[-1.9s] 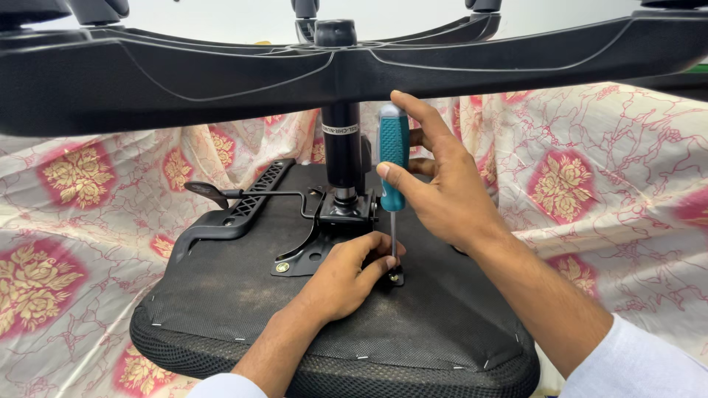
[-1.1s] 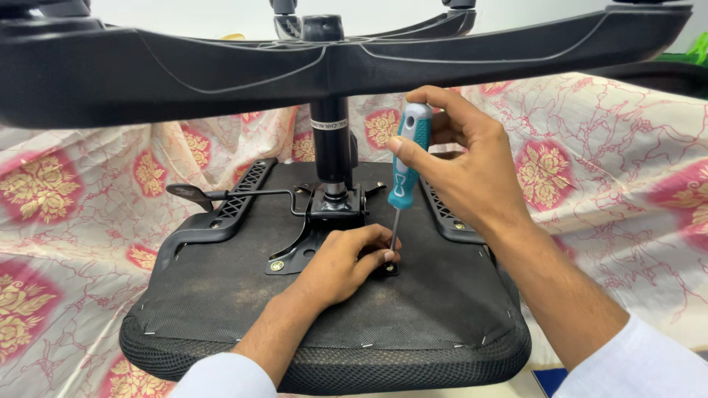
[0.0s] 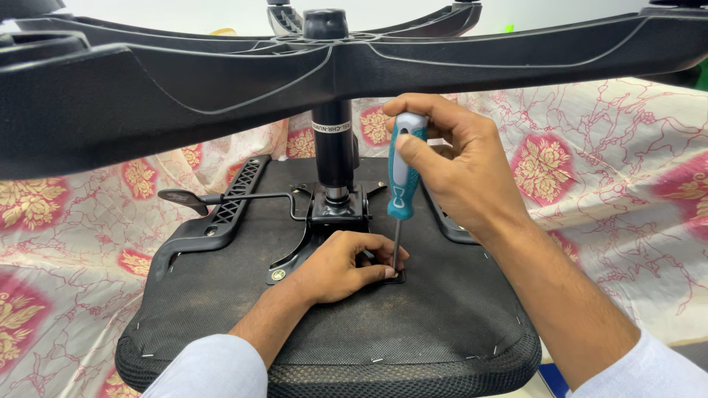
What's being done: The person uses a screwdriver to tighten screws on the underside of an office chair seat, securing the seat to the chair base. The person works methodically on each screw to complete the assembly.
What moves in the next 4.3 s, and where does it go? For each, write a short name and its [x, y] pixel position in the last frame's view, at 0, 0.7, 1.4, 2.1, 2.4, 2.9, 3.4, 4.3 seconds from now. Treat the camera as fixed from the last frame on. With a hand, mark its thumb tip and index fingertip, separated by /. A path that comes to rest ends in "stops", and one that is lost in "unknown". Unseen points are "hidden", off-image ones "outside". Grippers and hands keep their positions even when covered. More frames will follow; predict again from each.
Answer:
teal and grey screwdriver: [403, 190] [397, 186] [402, 187] [405, 187] [433, 188] [439, 189] [444, 195] [449, 196]
left hand: [393, 274]/[402, 260] [392, 271]/[396, 260] [373, 261]/[392, 250] [379, 267]/[393, 256] [397, 276]/[400, 257] [390, 268]/[396, 259] [378, 261]/[392, 255] [375, 266]/[393, 259]
right hand: [396, 142]/[386, 113] [381, 147]/[390, 107] [394, 143]/[388, 111] [388, 142]/[391, 113] [422, 154]/[455, 105] [436, 156]/[462, 110] [452, 165]/[462, 118] [461, 161]/[458, 120]

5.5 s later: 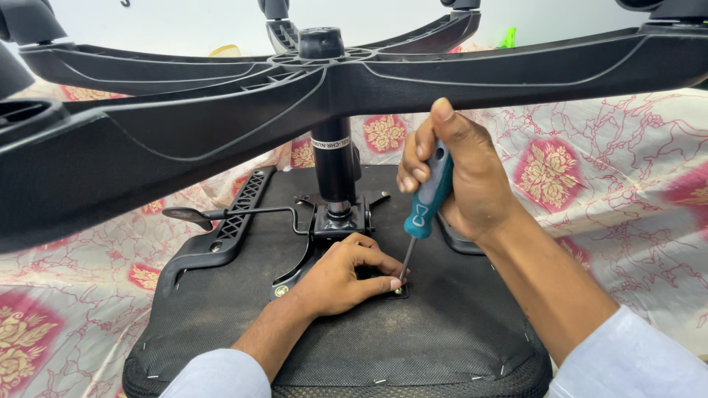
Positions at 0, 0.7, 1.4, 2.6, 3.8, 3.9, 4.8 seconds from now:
teal and grey screwdriver: [425, 207] [423, 200] [434, 203] [486, 205] [499, 238] [496, 232] [486, 215]
left hand: [399, 289]/[404, 275] [397, 284]/[398, 271] [398, 295]/[399, 273] [411, 278]/[390, 255] [402, 294]/[390, 265] [402, 294]/[391, 264] [400, 281]/[395, 269]
right hand: [454, 108]/[434, 159] [405, 158]/[430, 133] [432, 165]/[432, 128] [480, 180]/[527, 125] [511, 211]/[530, 219] [508, 204]/[539, 201] [489, 190]/[528, 144]

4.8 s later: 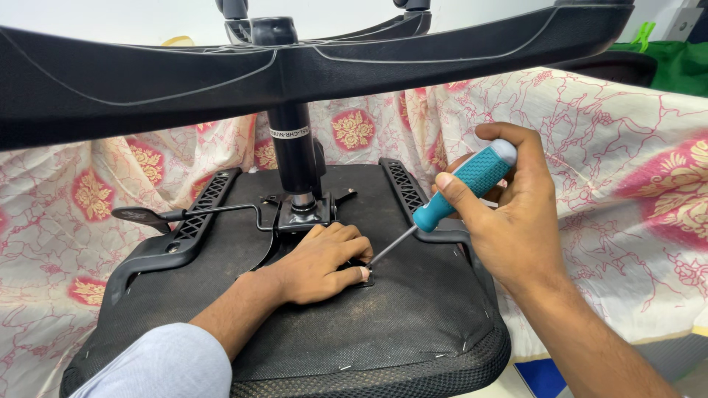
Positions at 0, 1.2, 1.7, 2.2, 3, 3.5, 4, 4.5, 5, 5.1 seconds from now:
teal and grey screwdriver: [442, 203] [419, 196] [407, 197] [400, 201] [407, 196] [411, 202] [400, 197] [425, 209] stops
left hand: [368, 276]/[363, 265] [346, 266]/[358, 262] [347, 265]/[358, 262] [362, 270]/[360, 267] stops
right hand: [444, 179]/[477, 135] [406, 168]/[435, 129] [397, 179]/[401, 126] [406, 198]/[397, 137] [428, 101]/[429, 132] [444, 122]/[442, 149] [428, 110]/[447, 147] [442, 134]/[463, 147] [425, 143]/[458, 138] [420, 138]/[447, 148]

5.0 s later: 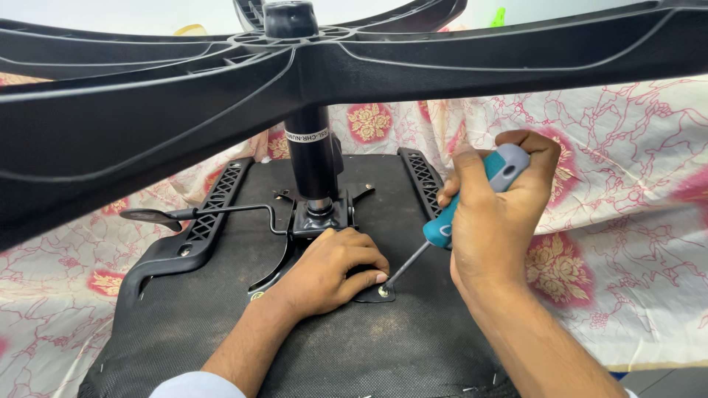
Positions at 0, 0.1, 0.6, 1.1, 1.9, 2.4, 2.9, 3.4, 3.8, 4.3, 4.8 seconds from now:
teal and grey screwdriver: [451, 218] [452, 220] [435, 213] [422, 215] [466, 221] [453, 245] [472, 260] [445, 296] [437, 319] [451, 297] [445, 301]
left hand: [383, 279]/[382, 276] [383, 280]/[381, 277] [384, 279]/[382, 277] [384, 282]/[380, 277] [377, 271]/[374, 268] [379, 274]/[377, 268] [377, 287]/[329, 211] [303, 362]/[254, 268] [295, 311]/[265, 279] [294, 299]/[259, 265] [348, 304]/[267, 252]
right hand: [459, 145]/[500, 140] [453, 139]/[486, 151] [426, 130]/[446, 153] [410, 141]/[424, 155] [468, 160]/[480, 182] [451, 201]/[468, 206] [479, 213]/[490, 226] [472, 303]/[488, 281] [467, 329]/[490, 308] [478, 300]/[507, 289] [465, 311]/[497, 294]

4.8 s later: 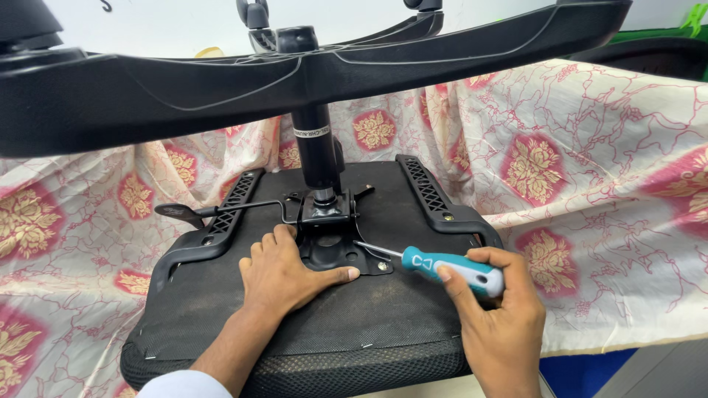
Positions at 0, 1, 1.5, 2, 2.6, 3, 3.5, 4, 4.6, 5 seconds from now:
teal and grey screwdriver: [431, 265] [464, 297] [446, 321] [456, 321] [462, 302] [507, 244] [495, 222] [434, 179] [431, 192] [434, 196]
left hand: [354, 276]/[286, 237] [360, 275]/[293, 219] [361, 273]/[294, 219] [360, 274]/[293, 220] [361, 273]/[293, 217] [358, 271]/[295, 202] [376, 281]/[391, 253] [380, 264]/[384, 258] stops
right hand: [447, 271]/[473, 258] [481, 316]/[481, 279] [462, 371]/[450, 320] [471, 377]/[462, 323] [472, 351]/[464, 288] [512, 294]/[527, 249] [504, 239]/[525, 219] [443, 154]/[455, 148] [429, 169]/[447, 156] [440, 174]/[454, 163]

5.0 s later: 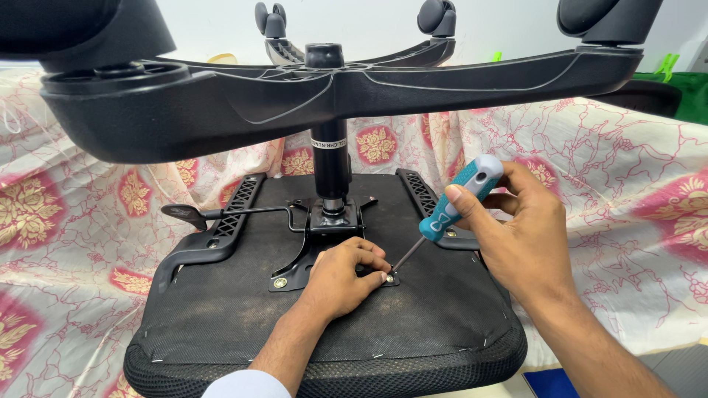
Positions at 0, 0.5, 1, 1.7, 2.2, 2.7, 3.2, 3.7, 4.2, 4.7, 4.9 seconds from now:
teal and grey screwdriver: [446, 213] [448, 217] [432, 200] [446, 215] [433, 206] [445, 213] [451, 214] [435, 209] [438, 219] [427, 202] [425, 207]
left hand: [385, 279]/[387, 271] [385, 277]/[387, 271] [382, 278]/[390, 271] [386, 269]/[388, 262] [383, 268]/[381, 263] stops
right hand: [453, 192]/[466, 182] [455, 196]/[468, 187] [419, 169]/[444, 132] [450, 191]/[464, 145] [425, 179]/[452, 136] [452, 190]/[464, 154] [466, 199]/[466, 162] [452, 132]/[464, 162] [483, 138]/[495, 182] [446, 118]/[436, 146] [460, 120]/[439, 152]

